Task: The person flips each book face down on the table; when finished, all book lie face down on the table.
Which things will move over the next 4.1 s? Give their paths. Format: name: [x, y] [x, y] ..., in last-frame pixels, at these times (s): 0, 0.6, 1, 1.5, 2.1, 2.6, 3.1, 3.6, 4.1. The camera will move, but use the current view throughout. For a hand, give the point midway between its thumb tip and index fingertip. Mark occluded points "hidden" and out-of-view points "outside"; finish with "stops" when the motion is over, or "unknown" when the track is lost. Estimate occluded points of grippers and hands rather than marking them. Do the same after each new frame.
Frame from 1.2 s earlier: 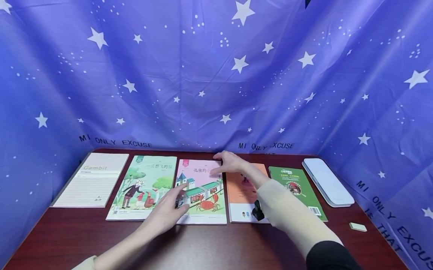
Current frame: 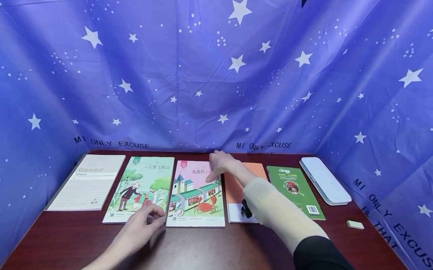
pink picture book with crab cover: [198, 191] [197, 193] [197, 194] [198, 194] [199, 194] [197, 191] [201, 183] [207, 176] [208, 171]
left hand: [167, 219] [164, 219] [165, 220] [168, 217] [173, 215] [172, 207] [169, 188] [167, 168] [168, 163]
right hand: [212, 175] [212, 176] [212, 176] [211, 174] [210, 174] [212, 164] [227, 156] [244, 157] [253, 166]

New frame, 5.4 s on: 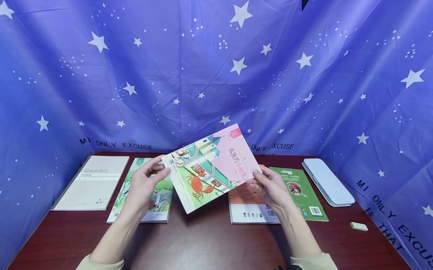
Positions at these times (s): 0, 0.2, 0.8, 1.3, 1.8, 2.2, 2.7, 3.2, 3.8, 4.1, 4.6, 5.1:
pink picture book with crab cover: [210, 167] [212, 164] [213, 158] [216, 162] [215, 166] [215, 169] [215, 168] [217, 170] [212, 174] [210, 173] [209, 174] [207, 175]
left hand: [170, 163] [169, 162] [168, 159] [170, 160] [170, 160] [171, 163] [170, 163] [172, 167] [175, 170] [174, 170] [173, 168] [169, 166]
right hand: [255, 171] [256, 170] [261, 163] [262, 162] [262, 164] [259, 162] [261, 162] [260, 161] [249, 172] [248, 172] [247, 170] [244, 165]

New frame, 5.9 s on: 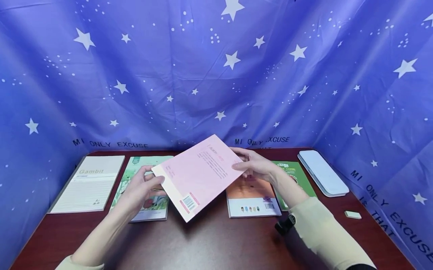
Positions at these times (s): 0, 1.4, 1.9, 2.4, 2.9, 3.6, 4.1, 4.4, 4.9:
pink picture book with crab cover: [200, 174] [196, 182] [196, 185] stops
left hand: [164, 174] [176, 209] [176, 215] [174, 207] [174, 209] [156, 200] [129, 199] [118, 201] [116, 211]
right hand: [233, 159] [215, 155] [210, 161] [211, 162] [211, 162] [201, 155] [177, 155] [166, 157] [161, 162]

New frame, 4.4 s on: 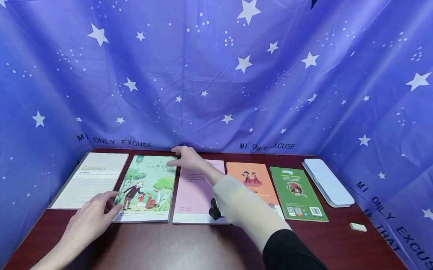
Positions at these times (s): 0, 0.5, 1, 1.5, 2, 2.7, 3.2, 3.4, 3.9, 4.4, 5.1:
light green picture book with cat cover: [145, 187] [146, 187] [145, 188] [145, 188] [143, 188] [147, 182] [169, 185] [180, 182] [204, 176] [213, 174] [214, 172]
left hand: [121, 201] [120, 211] [120, 221] [117, 226] [115, 221] [111, 199] [128, 191] [140, 183] [166, 166] [174, 164] [173, 161]
right hand: [171, 157] [166, 163] [167, 169] [167, 168] [166, 167] [179, 158] [207, 165] [218, 165] [248, 171] [258, 175] [259, 174]

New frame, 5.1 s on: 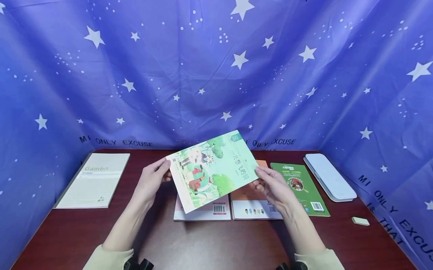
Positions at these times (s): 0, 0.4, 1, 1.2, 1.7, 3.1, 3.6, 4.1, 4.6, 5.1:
light green picture book with cat cover: [212, 169] [213, 165] [214, 159] [214, 157] [215, 160] [218, 169] stops
left hand: [172, 160] [173, 158] [172, 154] [171, 153] [171, 153] [175, 157] [175, 159] [178, 162] stops
right hand: [258, 170] [259, 168] [260, 166] [261, 165] [262, 164] [263, 161] [263, 161] [266, 161] [254, 167] [252, 169]

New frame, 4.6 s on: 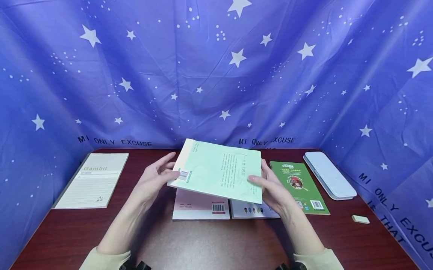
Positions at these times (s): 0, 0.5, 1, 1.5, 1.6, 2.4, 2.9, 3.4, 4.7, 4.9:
light green picture book with cat cover: [218, 169] [217, 170] [216, 172] [214, 173] [214, 173] [206, 175] [196, 174] [187, 178] [149, 180] [147, 181]
left hand: [179, 163] [178, 161] [178, 161] [176, 163] [175, 163] [171, 163] [162, 173] [157, 185] [123, 196] [120, 196]
right hand: [253, 166] [251, 168] [252, 163] [250, 169] [250, 169] [249, 170] [239, 160] [226, 154] [183, 152] [181, 154]

